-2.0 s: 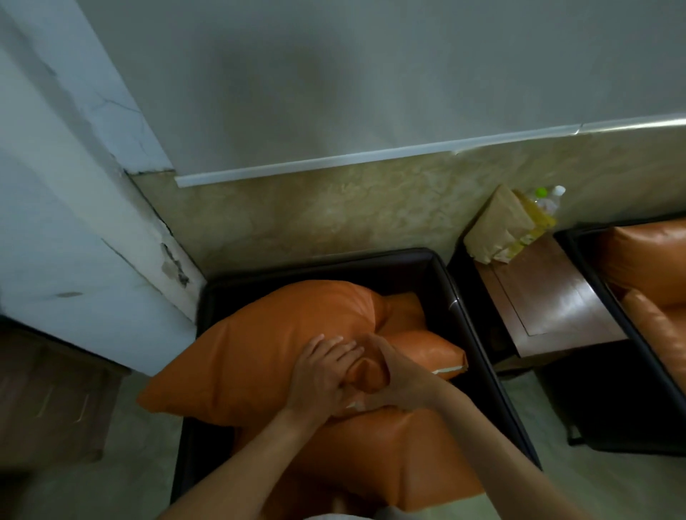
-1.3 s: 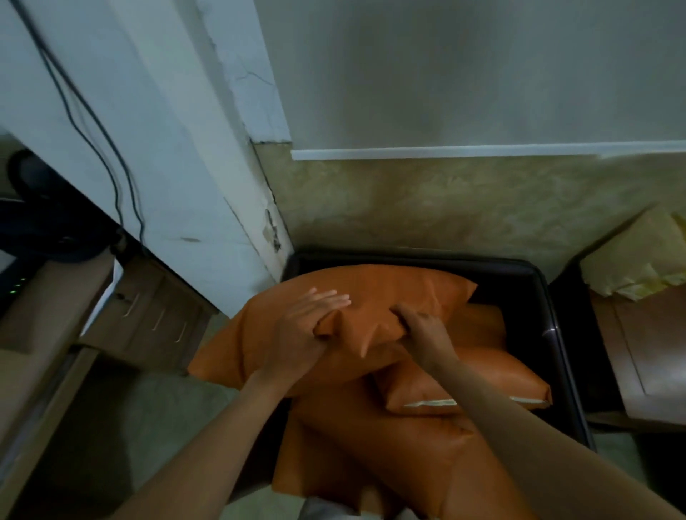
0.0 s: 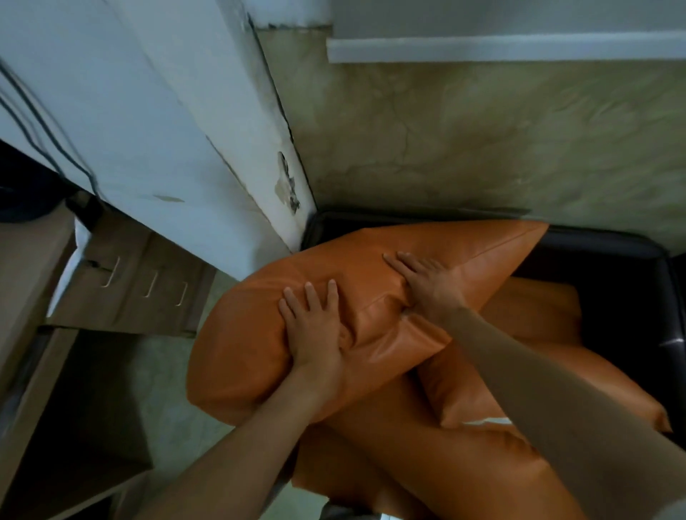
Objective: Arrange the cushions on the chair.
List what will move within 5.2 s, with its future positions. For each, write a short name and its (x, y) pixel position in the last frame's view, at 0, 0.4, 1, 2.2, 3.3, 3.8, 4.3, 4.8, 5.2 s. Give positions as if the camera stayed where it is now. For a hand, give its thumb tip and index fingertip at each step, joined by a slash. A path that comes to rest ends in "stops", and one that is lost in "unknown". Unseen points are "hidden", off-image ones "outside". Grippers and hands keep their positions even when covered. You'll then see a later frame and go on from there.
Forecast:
large orange back cushion: (359, 311) (363, 305) (475, 290) (475, 279) (466, 273) (470, 270) (463, 261) (480, 265) (467, 264)
left hand: (343, 332)/(328, 275) (357, 295)/(368, 284) (380, 284)/(429, 254) (410, 255)/(428, 223) (377, 257)/(353, 224) (403, 265)/(383, 228) (445, 316)/(458, 259) (410, 329)/(419, 270) (393, 317)/(409, 263)
right hand: (398, 318)/(388, 251) (437, 283)/(440, 281) (556, 277)/(548, 282) (516, 256)/(523, 263) (538, 258)/(567, 237) (510, 266)/(542, 235) (506, 276)/(541, 238) (439, 340)/(444, 280) (429, 328)/(439, 269)

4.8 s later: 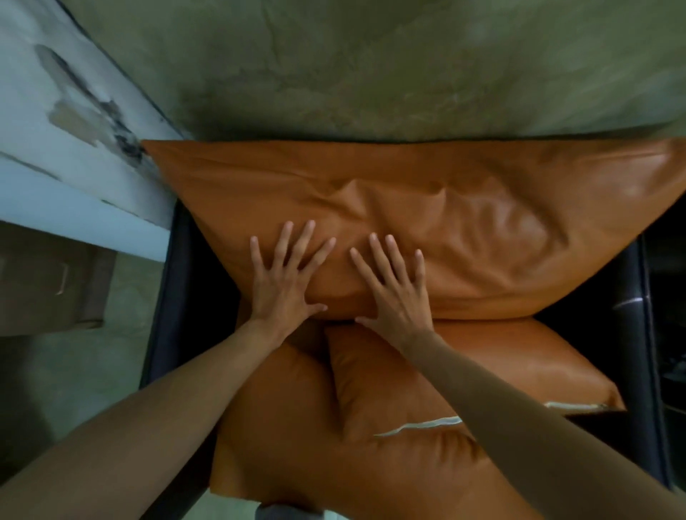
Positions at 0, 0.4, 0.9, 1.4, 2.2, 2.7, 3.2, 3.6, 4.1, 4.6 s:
large orange back cushion: (413, 223) (399, 223) (385, 226) stops
small orange cushion with zipper: (466, 375) (466, 375) (466, 375) (460, 420) (481, 505) outside outside outside outside (535, 481)
left hand: (324, 313)/(327, 237) (305, 298)/(315, 227) (378, 376)/(376, 318) (427, 474)/(397, 391) (420, 482)/(382, 408) outside/(435, 496) (392, 497)/(451, 481) (443, 486)/(521, 491) (482, 481)/(558, 507) (503, 421)/(542, 425)
right hand: (360, 324)/(361, 248) (351, 307)/(357, 233) (384, 319)/(403, 277) (425, 385)/(453, 344) (443, 473)/(472, 428) (478, 500)/(508, 458) (416, 509)/(507, 485) outside outside outside/(586, 503)

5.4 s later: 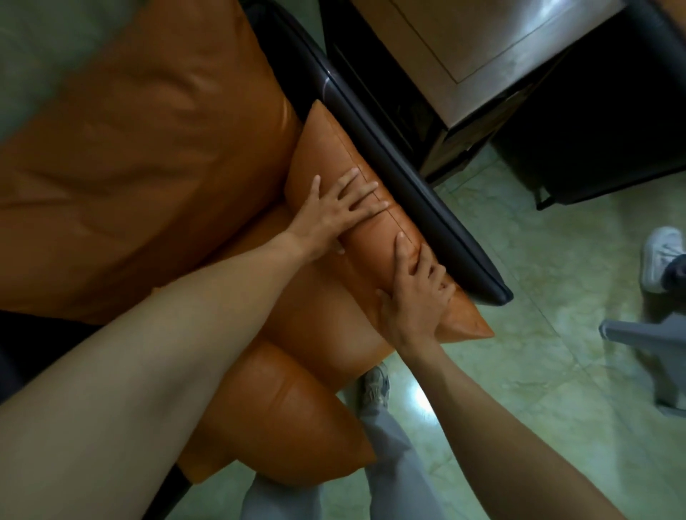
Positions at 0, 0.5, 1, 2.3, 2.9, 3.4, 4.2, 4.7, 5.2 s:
small orange cushion with zipper: (370, 231) (368, 230) (374, 259) (374, 259) (374, 259) (374, 259) (374, 259) (374, 259) (366, 221)
small orange cushion: (273, 405) (273, 405) (284, 380) (240, 393) (145, 407) (128, 405) (103, 413) (114, 413) (114, 413)
left hand: (336, 250)/(384, 197) (336, 242)/(374, 192) (279, 324)/(279, 283) (164, 478)/(137, 404) (120, 487)/(67, 500) (109, 469)/(78, 478) (166, 452)/(77, 445) (200, 388)/(148, 349) (356, 328)/(334, 262)
right hand: (378, 295)/(406, 239) (372, 282)/(401, 228) (295, 338)/(305, 296) unknown

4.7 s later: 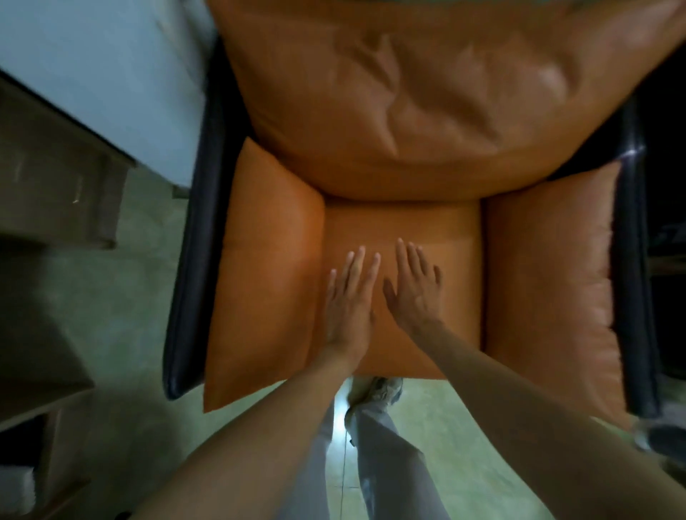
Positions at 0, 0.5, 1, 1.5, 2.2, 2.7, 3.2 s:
small orange cushion with zipper: (555, 289) (566, 278) (550, 274) (555, 280) stops
left hand: (365, 305)/(374, 250) (513, 354)/(552, 295) (539, 362)/(579, 299) (458, 266)/(497, 202) (371, 173)/(388, 88) (343, 160)/(355, 66) (345, 151)/(345, 48)
right hand: (385, 277)/(402, 239) (522, 335)/(585, 308) (535, 350)/(598, 312) (512, 255)/(542, 211) (422, 175)/(449, 86) (466, 166)/(498, 64) (472, 168)/(499, 62)

